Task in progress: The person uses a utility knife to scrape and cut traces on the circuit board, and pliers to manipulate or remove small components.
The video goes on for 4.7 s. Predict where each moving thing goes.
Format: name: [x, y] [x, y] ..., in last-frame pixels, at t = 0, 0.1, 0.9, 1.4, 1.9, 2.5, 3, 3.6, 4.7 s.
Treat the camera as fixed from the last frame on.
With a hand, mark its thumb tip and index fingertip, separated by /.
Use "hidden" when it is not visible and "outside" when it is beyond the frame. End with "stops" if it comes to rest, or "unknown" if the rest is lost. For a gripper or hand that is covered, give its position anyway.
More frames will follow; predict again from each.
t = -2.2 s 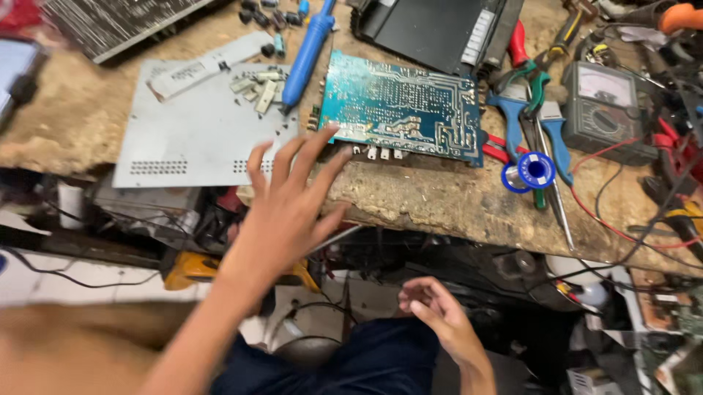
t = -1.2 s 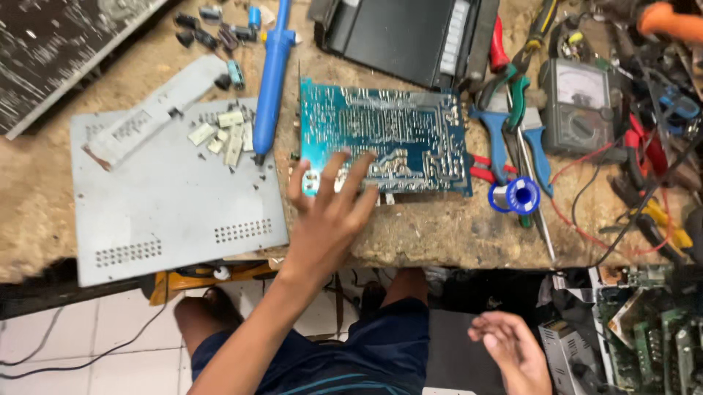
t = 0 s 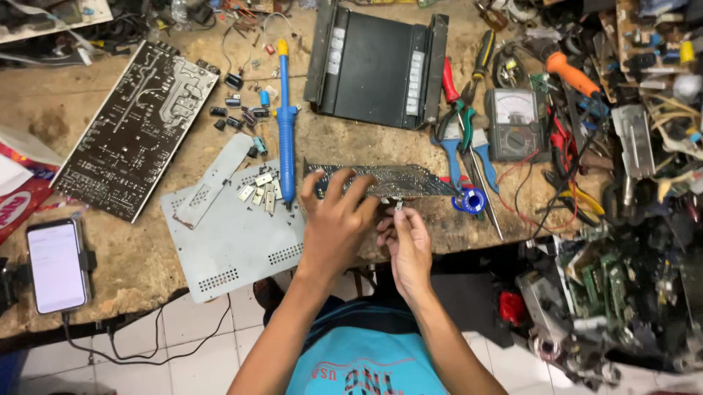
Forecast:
blue-green circuit board: [379, 181] [378, 179] [390, 168] [391, 168] [392, 172] [383, 169] [390, 165] [385, 165] [384, 168]
green-handled pliers: [460, 111] [460, 111] [460, 111] [460, 111] [462, 107] [469, 121] [428, 239] [395, 214] [413, 214]
left hand: [371, 195]/[371, 205] [370, 192]/[369, 202] [378, 180]/[375, 165] [378, 171]/[380, 167] [377, 172]/[377, 167] [371, 167]/[371, 163] [379, 162]/[381, 156] [377, 162]/[377, 154] [377, 167]/[373, 163]
right hand: [401, 211]/[391, 208] [400, 208]/[392, 207] [482, 321]/[437, 309] [472, 323]/[466, 324] [463, 120]/[476, 128] [481, 111]/[476, 125] [447, 249]/[432, 235] [412, 227]/[404, 246] [427, 225]/[423, 239]

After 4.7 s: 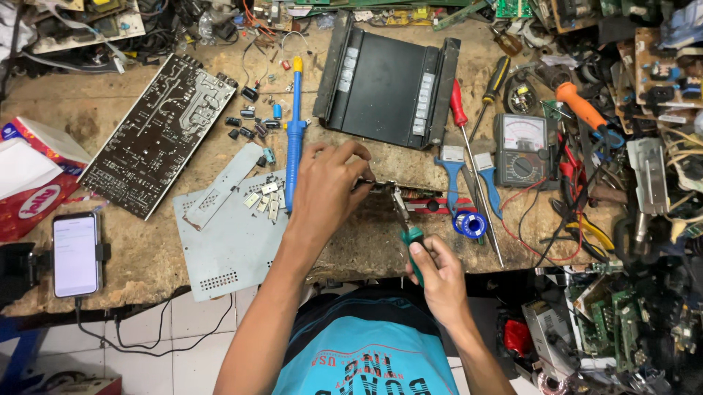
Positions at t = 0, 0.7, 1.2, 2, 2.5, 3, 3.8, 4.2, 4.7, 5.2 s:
blue-green circuit board: [377, 188] [382, 184] [384, 184] [383, 189] [384, 181] [382, 180] [389, 189] [386, 192] [386, 194] [388, 198]
green-handled pliers: [410, 233] [413, 228] [416, 226] [405, 238] [407, 228] [399, 222] [403, 228] [395, 237] [397, 242] [415, 233]
left hand: [369, 186]/[364, 183] [370, 182]/[367, 179] [369, 181]/[367, 175] [369, 186]/[367, 182] [369, 176]/[368, 173] [367, 174]/[366, 172] [385, 178]/[367, 175] [384, 181]/[367, 179] [385, 185]/[366, 182] [387, 187]/[369, 183]
right hand: [415, 247]/[410, 261] [412, 242]/[408, 257] [404, 238]/[408, 250] [403, 247]/[394, 260] [408, 238]/[397, 253] [401, 234]/[392, 247] [388, 241]/[398, 237] [384, 250]/[379, 247] [396, 256]/[385, 254] [407, 247]/[424, 236]

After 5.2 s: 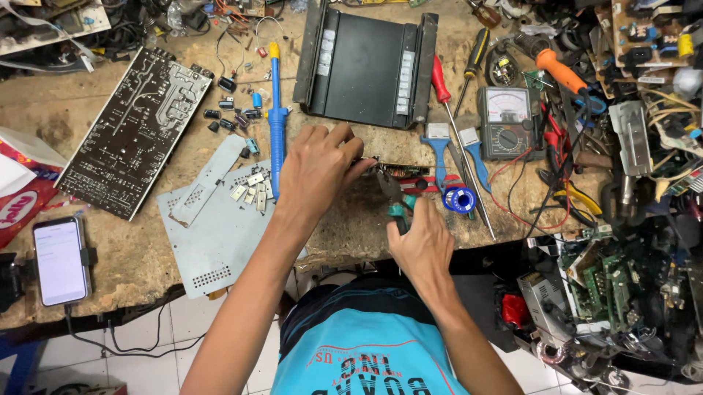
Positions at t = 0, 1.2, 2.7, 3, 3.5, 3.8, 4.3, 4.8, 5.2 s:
blue-green circuit board: [370, 172] [366, 177] [362, 174] [365, 171] [364, 172] [362, 163] [369, 157] [366, 160] [367, 164]
green-handled pliers: [400, 204] [394, 213] [379, 218] [393, 206] [408, 206] [402, 201] [396, 198] [382, 203] [393, 205]
left hand: [369, 161]/[350, 158] [366, 168]/[345, 163] [364, 163]/[343, 160] [365, 162]/[344, 158] [365, 163]/[343, 158] [363, 152]/[342, 150] [366, 148]/[346, 145] [363, 151]/[344, 148] [364, 154]/[346, 153]
right hand: [395, 222]/[412, 211] [390, 232]/[406, 218] [383, 244]/[373, 236] [393, 226]/[407, 208] [413, 232]/[418, 214] [406, 227]/[411, 214] [395, 228]/[394, 218] [374, 231]/[373, 225] [390, 233]/[388, 225]

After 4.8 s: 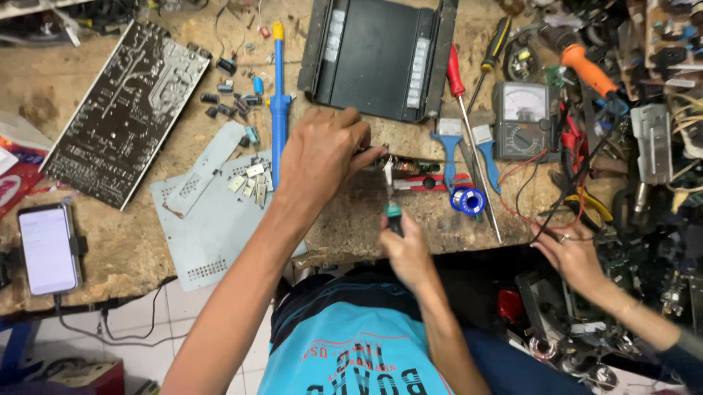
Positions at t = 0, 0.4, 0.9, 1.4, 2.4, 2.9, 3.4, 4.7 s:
left hand: [376, 154]/[356, 150] [377, 157]/[357, 155] [377, 160]/[358, 158] [377, 163]/[357, 158] [376, 152]/[356, 152] [377, 158]/[357, 156] [379, 184]/[358, 183] [391, 160]/[372, 156]
right hand: [382, 236]/[380, 230] [399, 239]/[396, 230] [393, 245]/[392, 235] [384, 248]/[384, 237] [465, 207]/[471, 195] [466, 193]/[480, 175] [455, 189]/[475, 177] [503, 223]/[505, 213]

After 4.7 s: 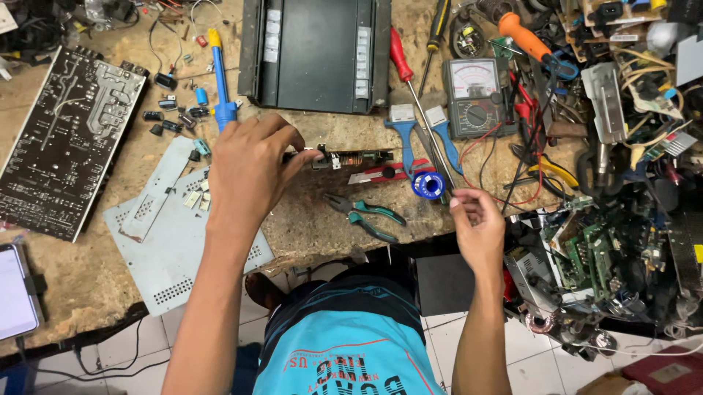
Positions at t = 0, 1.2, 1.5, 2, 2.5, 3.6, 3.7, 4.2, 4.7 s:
blue-green circuit board: [325, 159] [320, 189] [325, 191] [329, 196] [319, 189] stops
green-handled pliers: [359, 213] [483, 226] [457, 157] [440, 139] stops
left hand: [316, 153]/[295, 151] [311, 234]/[294, 231] [318, 242]/[310, 240] [320, 248]/[305, 231] [322, 245]/[287, 220] [318, 327]/[307, 319] [313, 334]/[301, 325] [304, 310]/[308, 309] [289, 310]/[293, 306]
right hand: [455, 203]/[456, 193] [484, 251]/[484, 250] [444, 178]/[457, 177] [407, 214]/[415, 198] [401, 245]/[404, 237] [359, 304]/[366, 289] [360, 306]/[365, 291] [396, 297]/[393, 274] [210, 235]/[230, 236]

